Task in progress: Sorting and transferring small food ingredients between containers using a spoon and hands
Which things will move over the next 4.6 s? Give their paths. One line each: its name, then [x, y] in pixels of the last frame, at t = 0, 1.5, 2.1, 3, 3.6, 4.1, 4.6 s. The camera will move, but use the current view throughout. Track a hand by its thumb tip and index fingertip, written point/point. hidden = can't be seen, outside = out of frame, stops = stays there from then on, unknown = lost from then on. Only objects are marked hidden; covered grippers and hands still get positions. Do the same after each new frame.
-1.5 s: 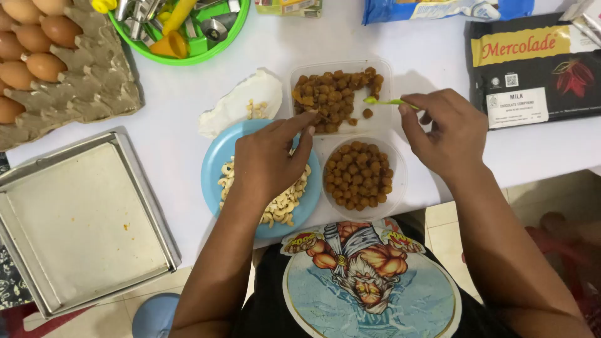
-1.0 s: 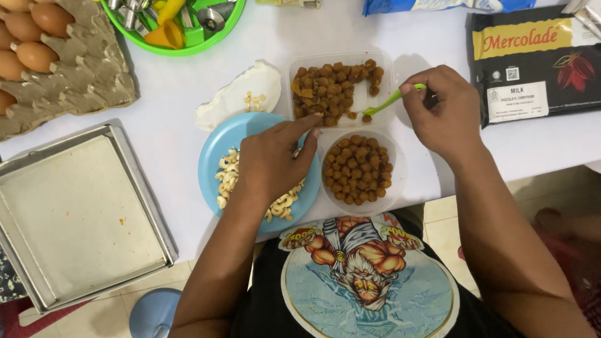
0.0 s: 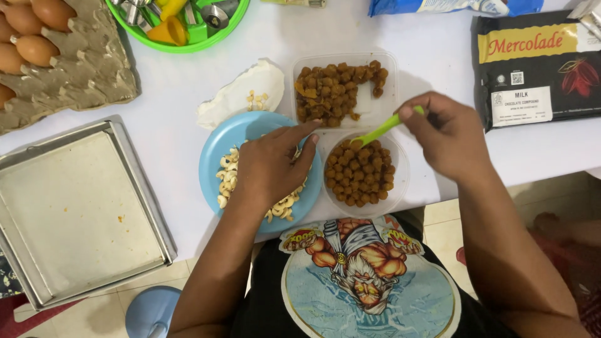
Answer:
small green plastic spoon: [387, 126] [419, 99] [386, 91] [373, 95] [381, 100] [387, 102] [385, 147]
left hand: [313, 138]/[318, 124] [297, 126]/[286, 87] [315, 109]/[314, 82] [335, 111]/[334, 95] [342, 108]/[341, 96] [345, 114]/[347, 99] [317, 109]/[322, 103]
right hand: [404, 113]/[402, 115] [443, 108]/[441, 98] [404, 96]/[406, 84] [390, 102]/[389, 93] [398, 107]/[399, 95] [408, 106]/[404, 101] [411, 156]/[410, 154]

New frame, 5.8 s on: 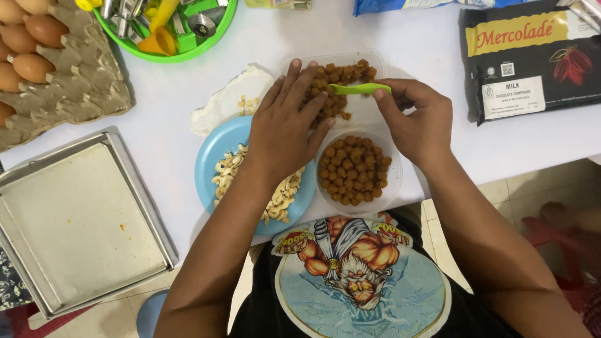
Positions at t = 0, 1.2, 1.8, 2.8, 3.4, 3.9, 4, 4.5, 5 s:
small green plastic spoon: [361, 89] [379, 103] [354, 99] [382, 118] [370, 162] [377, 101] [376, 97] [371, 92] [375, 90]
left hand: [331, 117]/[322, 95] [322, 121]/[314, 107] [326, 124]/[318, 110] [343, 145]/[350, 125] [322, 137]/[322, 121] [312, 126]/[311, 117] [312, 128]/[311, 117] [309, 122]/[310, 110] [306, 121]/[306, 111]
right hand: [376, 95]/[378, 84] [397, 112]/[399, 99] [372, 105]/[374, 92] [408, 117]/[402, 109] [391, 166]/[391, 159] [393, 106]/[396, 95] [392, 102]/[396, 93] [386, 97]/[390, 88] [392, 96]/[396, 88]

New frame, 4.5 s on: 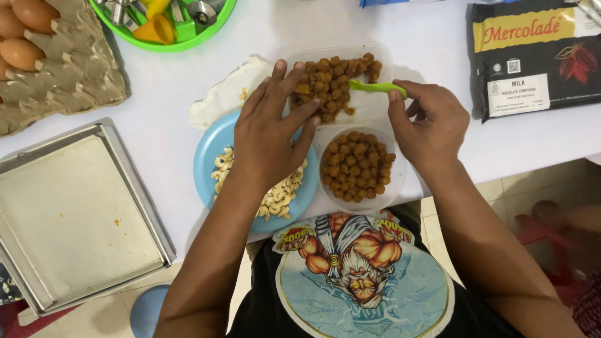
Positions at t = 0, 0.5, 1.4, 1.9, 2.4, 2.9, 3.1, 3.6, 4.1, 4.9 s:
small green plastic spoon: [378, 86] [383, 84] [382, 84] [369, 176] [378, 181] [378, 91] [370, 91] [376, 86] [368, 86] [387, 106]
left hand: [314, 116]/[315, 103] [311, 114]/[312, 105] [354, 110]/[350, 82] [321, 118]/[322, 101] [317, 124]/[316, 112] [312, 124]/[316, 112] [312, 128]/[316, 116] [311, 128]/[315, 117] [312, 129]/[315, 118] [311, 123]/[314, 109]
right hand: [394, 92]/[398, 83] [399, 91]/[405, 82] [406, 83]/[402, 83] [396, 177]/[396, 177] [398, 181]/[400, 176] [396, 95]/[398, 85] [385, 94]/[389, 87] [392, 90]/[398, 82] [385, 87]/[386, 84] [406, 113]/[409, 102]

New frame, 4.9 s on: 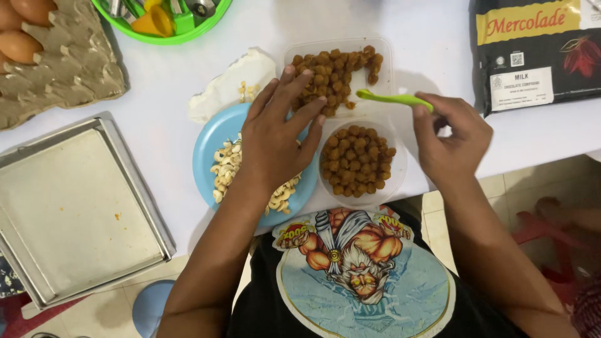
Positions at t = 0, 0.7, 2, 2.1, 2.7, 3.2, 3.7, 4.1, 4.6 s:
small green plastic spoon: [395, 99] [376, 81] [379, 88] [376, 85] [366, 97] [374, 99] [374, 99] [369, 97] [383, 94]
left hand: [318, 115]/[321, 100] [346, 108]/[341, 82] [331, 115]/[324, 104] [332, 118]/[325, 105] [340, 116]/[333, 94] [344, 115]/[326, 105] [316, 104]/[305, 114] [329, 106]/[323, 104] [353, 117]/[348, 96]
right hand: [415, 105]/[418, 94] [394, 83]/[394, 79] [398, 94]/[399, 83] [394, 91]/[396, 80] [385, 102]/[387, 93] [392, 102]/[396, 95] [394, 103]/[397, 95] [386, 103]/[389, 95] [408, 93]/[402, 91]

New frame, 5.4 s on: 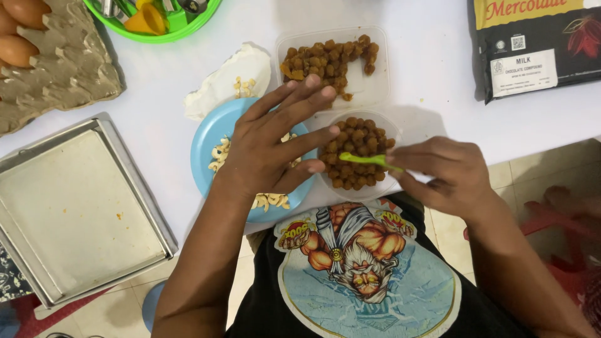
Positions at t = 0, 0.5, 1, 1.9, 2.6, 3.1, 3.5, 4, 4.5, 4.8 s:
small green plastic spoon: [370, 161] [406, 103] [362, 87] [376, 91] [406, 136] [394, 149] [387, 151] [395, 149] [405, 84] [383, 81]
left hand: [332, 163]/[343, 130] [312, 128]/[315, 114] [306, 135]/[307, 122] [314, 134]/[312, 122] [317, 123]/[313, 108] [338, 152]/[332, 147] [359, 168]/[355, 159] [363, 174]/[370, 147] [325, 156]/[328, 120] [322, 155]/[327, 124]
right hand: [394, 170]/[393, 162] [429, 109]/[432, 99] [382, 91]/[383, 85] [393, 87]/[395, 83] [447, 134]/[446, 142] [413, 155]/[418, 147] [403, 153]/[409, 148] [418, 149]/[416, 143] [431, 86]/[431, 75] [407, 82]/[405, 70]

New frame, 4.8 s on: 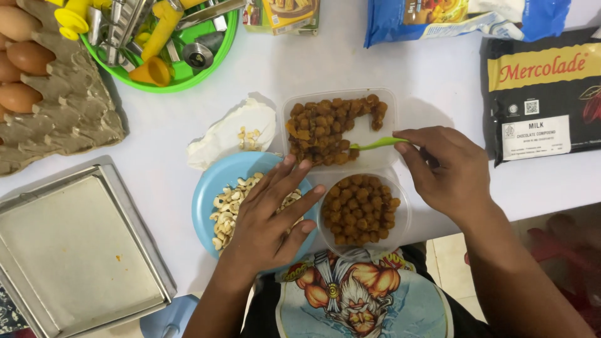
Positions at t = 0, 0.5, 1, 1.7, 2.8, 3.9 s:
small green plastic spoon: [378, 143] [390, 142] [395, 159] [387, 176] [386, 172] [382, 177]
small brown food ball: [353, 153] [358, 156] [365, 170] hidden hidden hidden
left hand: [317, 218]/[323, 188] [317, 218]/[324, 192] [351, 193]/[363, 171] [357, 205]/[360, 189] [342, 187]/[346, 174] [344, 194]/[342, 184]
right hand: [402, 145]/[400, 135] [413, 136]/[412, 137] [425, 147]/[420, 146] [413, 169]/[410, 167] [412, 172]/[409, 166] [412, 174]/[409, 168]

